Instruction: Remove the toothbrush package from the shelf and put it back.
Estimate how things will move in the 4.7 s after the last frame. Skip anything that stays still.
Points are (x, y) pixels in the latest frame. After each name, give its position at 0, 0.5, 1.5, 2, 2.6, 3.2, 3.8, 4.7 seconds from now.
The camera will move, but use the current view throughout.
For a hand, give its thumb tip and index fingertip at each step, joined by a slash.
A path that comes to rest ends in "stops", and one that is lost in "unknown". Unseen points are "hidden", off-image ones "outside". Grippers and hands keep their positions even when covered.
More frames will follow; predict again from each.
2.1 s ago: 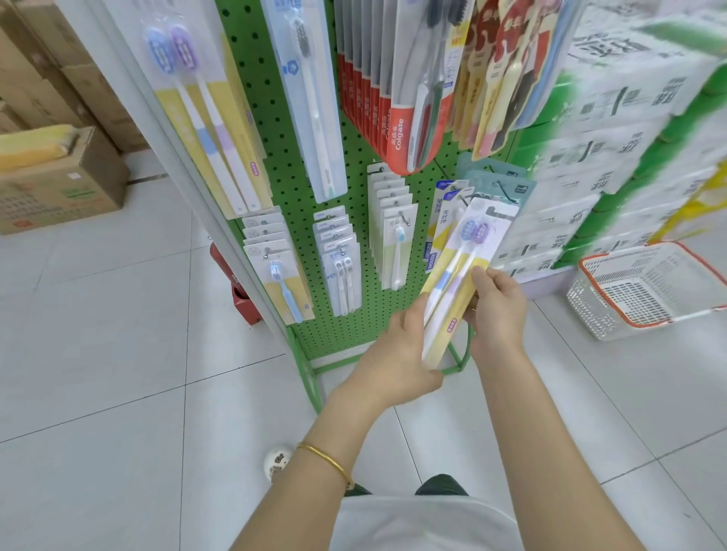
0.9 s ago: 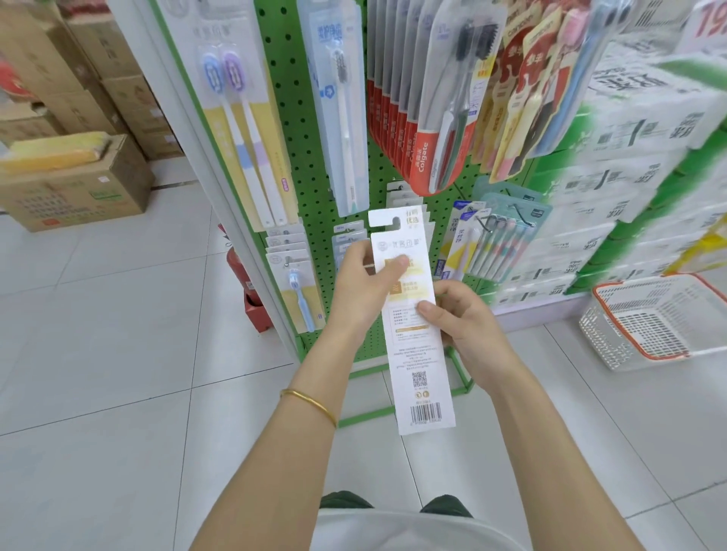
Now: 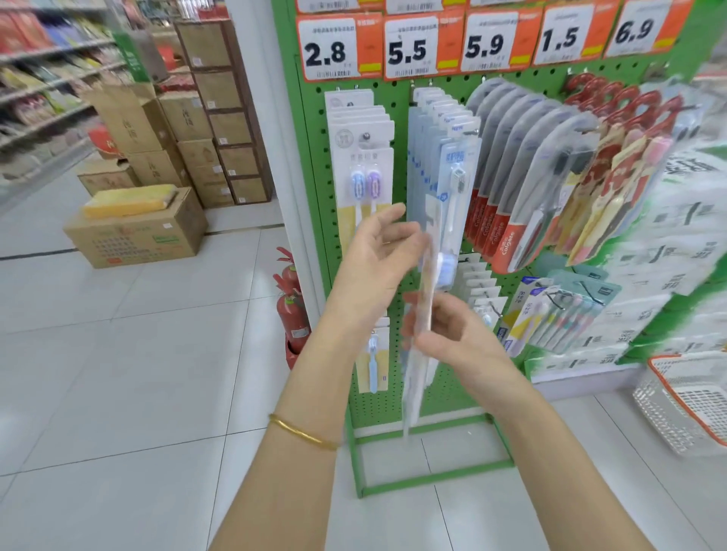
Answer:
blue and purple toothbrush twin pack: (423, 312) (377, 239) (367, 214) stops
orange and gray toothbrush twin pack: hidden hidden hidden hidden (337, 171) (327, 169) (296, 288) (498, 423)
left hand: (419, 228)/(411, 207) (351, 171)/(362, 176) (317, 160)/(323, 152) (313, 83)/(324, 69) (326, 94)/(329, 96) (304, 95)/(307, 98) (246, 220)/(254, 217) (503, 371)/(461, 338)
right hand: (402, 340)/(401, 298) (343, 250)/(396, 246) (331, 227)/(382, 223) (342, 217)/(401, 183) (348, 211)/(404, 171) (352, 210)/(407, 172) (378, 286)/(408, 258) (503, 393)/(497, 411)

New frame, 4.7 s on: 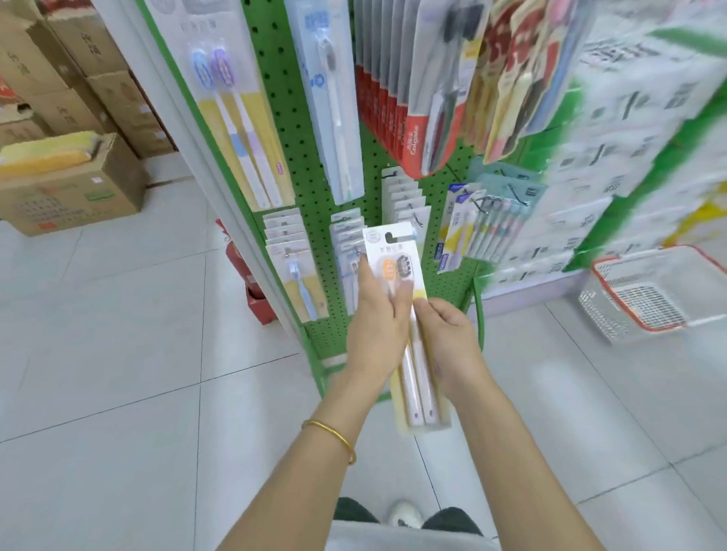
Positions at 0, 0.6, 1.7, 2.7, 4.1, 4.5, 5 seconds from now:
orange and gray toothbrush twin pack: (407, 327) (474, 303) (417, 304) (393, 319) (216, 117) (218, 108) (243, 120)
left hand: (408, 276)/(371, 250) (462, 372)/(447, 308) (421, 318)/(422, 316) (380, 234)/(381, 226) (195, 53)/(158, 25) (202, 59)/(162, 35) outside
right hand: (413, 298)/(407, 317) (483, 288)/(468, 285) (431, 298)/(426, 290) (413, 310)/(408, 312) (217, 176)/(279, 125) (215, 170)/(275, 129) (223, 161)/(279, 125)

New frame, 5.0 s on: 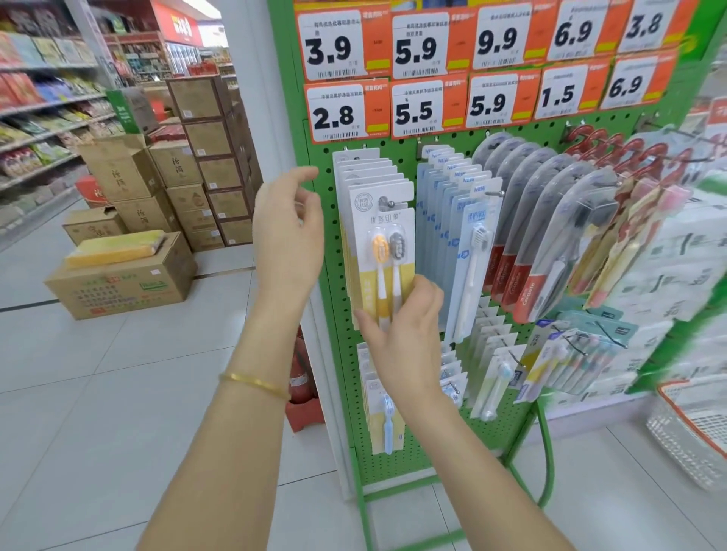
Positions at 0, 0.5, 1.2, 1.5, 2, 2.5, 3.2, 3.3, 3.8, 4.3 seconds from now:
blue and purple toothbrush twin pack: hidden hidden (343, 224) (335, 221) (306, 288) (365, 454) (514, 527) (516, 526) (528, 485) (560, 462)
left hand: (305, 192)/(316, 167) (328, 148)/(337, 138) (328, 144)/(326, 148) (312, 140)/(312, 142) (267, 216)/(269, 218) (297, 379)/(303, 380) (508, 473)/(468, 439) (515, 487)/(470, 441) outside/(502, 460) outside/(532, 461)
right hand: (357, 310)/(410, 280) (362, 304)/(429, 252) (366, 301)/(428, 248) (367, 300)/(430, 250) (373, 318)/(433, 268) (442, 416)/(435, 401) (522, 476)/(521, 497) (520, 473)/(511, 481) (553, 450)/(550, 480) (581, 443)/(575, 468)

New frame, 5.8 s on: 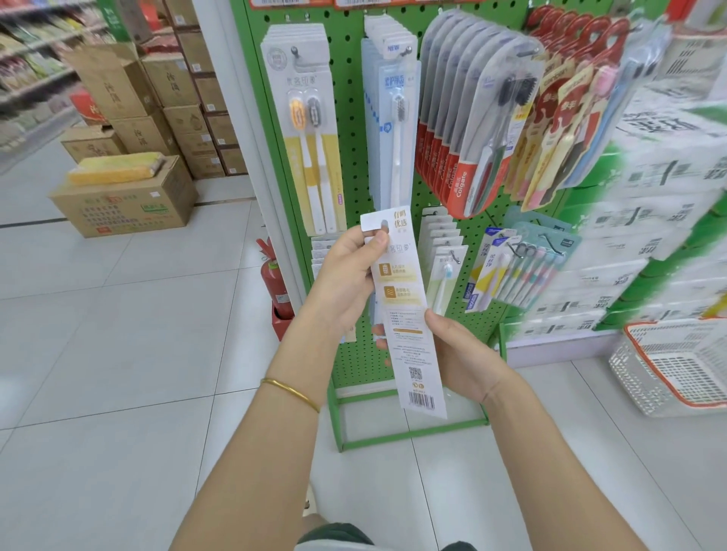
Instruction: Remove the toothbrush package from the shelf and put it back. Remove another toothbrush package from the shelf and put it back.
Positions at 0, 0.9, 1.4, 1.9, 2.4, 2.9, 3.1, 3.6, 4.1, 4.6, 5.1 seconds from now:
blue and purple toothbrush twin pack: (403, 311) (318, 165) (313, 155) (313, 143) (315, 153) (309, 150) stops
light blue single toothbrush pack: (399, 136) (399, 136) (399, 136) (399, 136) (399, 136) (399, 136) (399, 136) (400, 139) (423, 147) (468, 245) (497, 320)
left hand: (385, 235)/(397, 234) (286, 117)/(291, 108) (276, 112)/(279, 91) (278, 101)/(280, 81) (278, 111)/(277, 98) (275, 110)/(261, 86) (327, 127)/(324, 100) (359, 136)/(364, 110) (386, 126)/(389, 108) (462, 185)/(470, 194) (486, 259)/(478, 272)
right hand: (414, 313)/(382, 314) (279, 189)/(335, 167) (282, 177)/(335, 158) (283, 160)/(336, 146) (282, 171)/(340, 153) (330, 164)/(379, 140) (380, 151)/(430, 131) (372, 143)/(415, 132) (393, 139)/(443, 128) (439, 248)/(472, 224) (503, 308)/(497, 321)

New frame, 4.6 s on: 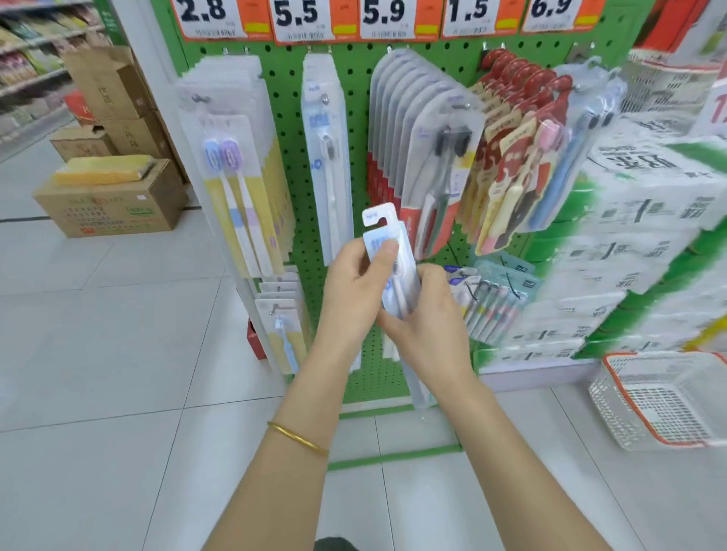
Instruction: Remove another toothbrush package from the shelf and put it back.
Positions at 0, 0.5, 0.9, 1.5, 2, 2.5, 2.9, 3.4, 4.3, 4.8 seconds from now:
light blue single toothbrush pack: (399, 302) (436, 378) (443, 380) (463, 384) (450, 378) (430, 393) (417, 377) (386, 286) (343, 196) (336, 196)
left hand: (391, 240)/(400, 250) (428, 311)/(421, 324) (459, 403)/(446, 371) (464, 478)/(445, 403) (447, 442)/(446, 422) (421, 337)/(417, 341) (404, 304)/(412, 307) (365, 217)/(378, 216) (329, 159)/(336, 158) (335, 166)/(332, 155)
right hand: (370, 303)/(408, 277) (442, 365)/(439, 376) (454, 371)/(449, 378) (470, 376)/(466, 384) (455, 383)/(450, 374) (438, 387)/(434, 382) (428, 387)/(429, 377) (372, 310)/(384, 283) (324, 224)/(369, 217) (335, 213)/(362, 197)

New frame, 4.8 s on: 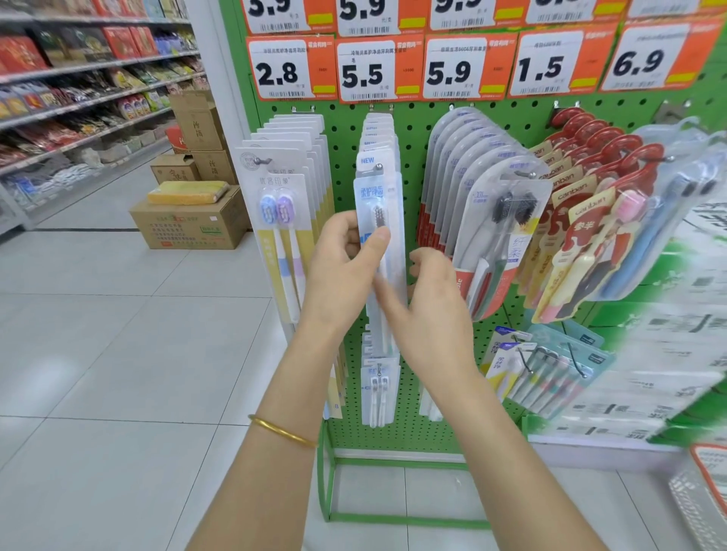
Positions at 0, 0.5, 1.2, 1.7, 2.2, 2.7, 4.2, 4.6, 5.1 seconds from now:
light blue single toothbrush pack: (382, 252) (374, 243) (373, 236) stops
light blue single toothbrush pack: hidden (394, 221) (408, 227) (439, 304) (522, 447) (502, 465) (508, 452) (468, 477) (437, 451)
left hand: (383, 225)/(381, 216) (375, 223)/(366, 207) (369, 229)/(338, 187) (415, 278)/(412, 257) (514, 361)/(520, 386) (505, 392)/(492, 403) (499, 478)/(487, 484) (470, 382)/(475, 388) (431, 341)/(446, 347)
right hand: (378, 271)/(408, 255) (404, 129)/(385, 127) (426, 129)/(412, 145) (485, 219)/(469, 222) (557, 387)/(547, 397) (518, 441)/(520, 471) (518, 443)/(519, 438) (472, 462)/(473, 457) (440, 464)/(412, 446)

